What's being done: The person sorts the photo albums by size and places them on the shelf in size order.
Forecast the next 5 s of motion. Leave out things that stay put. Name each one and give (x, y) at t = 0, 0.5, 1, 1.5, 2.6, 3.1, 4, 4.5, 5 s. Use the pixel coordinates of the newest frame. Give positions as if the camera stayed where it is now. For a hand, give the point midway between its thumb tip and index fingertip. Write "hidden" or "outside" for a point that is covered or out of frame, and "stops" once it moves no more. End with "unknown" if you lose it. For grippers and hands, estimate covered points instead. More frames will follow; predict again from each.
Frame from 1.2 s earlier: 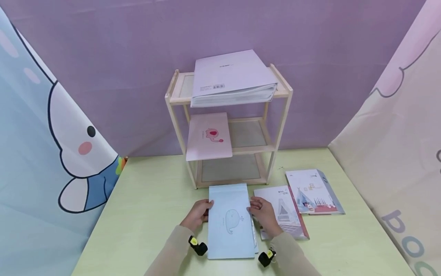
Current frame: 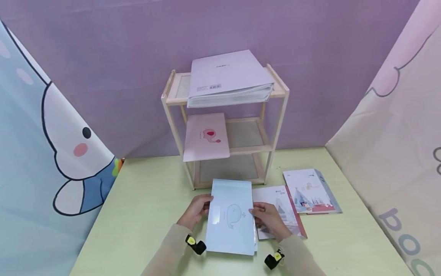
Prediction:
light blue whale photo album: (231, 216) (231, 215) (232, 215) (235, 215) (237, 214) (237, 213) (240, 212) (241, 208) (243, 203)
left hand: (214, 199) (213, 197) (213, 197) (215, 197) (215, 197) (215, 195) (217, 192) (215, 188) (216, 182)
right hand: (248, 208) (249, 208) (250, 208) (253, 207) (256, 206) (258, 205) (262, 203) (264, 198) (266, 193)

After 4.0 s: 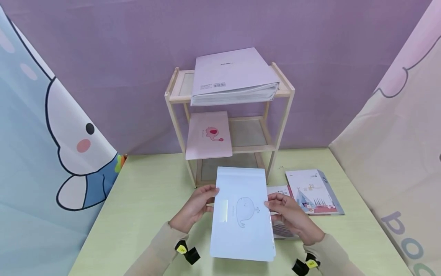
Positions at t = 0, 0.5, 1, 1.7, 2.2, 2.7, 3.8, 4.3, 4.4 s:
light blue whale photo album: (242, 212) (243, 207) (244, 203) (244, 188) (242, 178) (241, 166) (236, 148) (236, 143) (235, 142)
left hand: (218, 191) (217, 187) (218, 181) (218, 168) (215, 158) (215, 149) (212, 131) stops
right hand: (264, 203) (266, 198) (268, 193) (267, 179) (265, 167) (263, 156) (257, 140) (254, 136) (254, 135)

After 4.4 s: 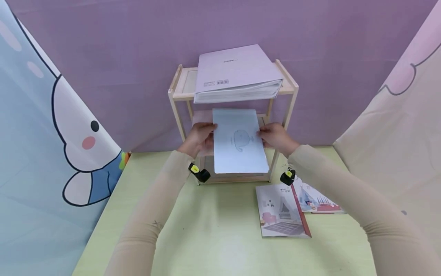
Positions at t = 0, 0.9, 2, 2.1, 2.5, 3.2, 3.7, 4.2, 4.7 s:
light blue whale photo album: (238, 140) (239, 132) (243, 129) (245, 129) (247, 127) stops
left hand: (217, 126) (217, 120) (221, 122) (220, 124) (223, 123) (231, 119) (232, 120) stops
right hand: (257, 133) (255, 127) (259, 120) (259, 119) (261, 118) (258, 121) stops

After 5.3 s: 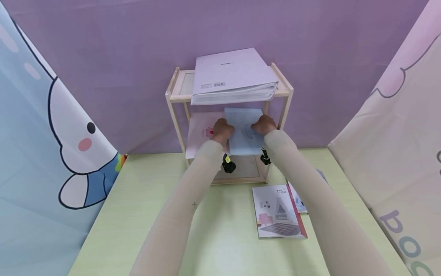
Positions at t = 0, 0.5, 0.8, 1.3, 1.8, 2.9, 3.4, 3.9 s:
left hand: (230, 127) (230, 128) (231, 128) (231, 131) (228, 129) (230, 151) (230, 163) (236, 180)
right hand: (256, 127) (256, 127) (255, 127) (249, 132) (244, 135) (255, 161) (264, 180) (279, 201)

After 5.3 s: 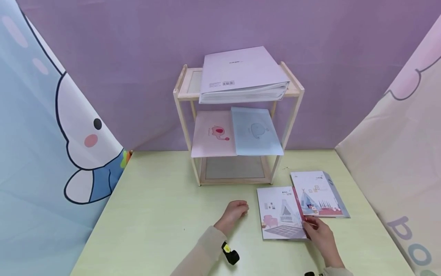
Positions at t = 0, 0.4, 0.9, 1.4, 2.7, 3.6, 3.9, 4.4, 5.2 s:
white photo album with red spine: (283, 212) (283, 213) (283, 212) (282, 212) (275, 216) (269, 216) (266, 214) (261, 210) (251, 199)
left hand: (247, 205) (251, 210) (258, 214) (261, 218) (254, 219) (248, 219) (245, 217) (239, 214) (231, 204)
right hand: (304, 222) (305, 221) (304, 221) (301, 220) (292, 224) (285, 224) (283, 223) (277, 217) (268, 207)

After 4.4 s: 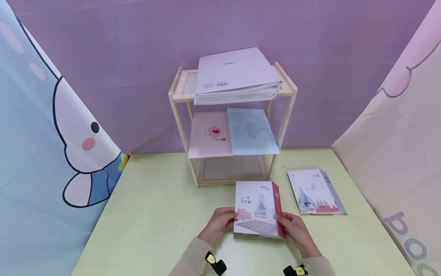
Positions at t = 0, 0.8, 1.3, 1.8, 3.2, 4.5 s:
white photo album with red spine: (259, 209) (249, 199) (245, 192) (241, 184) (235, 170) (226, 168)
left hand: (237, 213) (228, 204) (224, 198) (221, 191) (219, 171) (216, 164)
right hand: (275, 215) (266, 206) (261, 199) (256, 190) (247, 171) (237, 167)

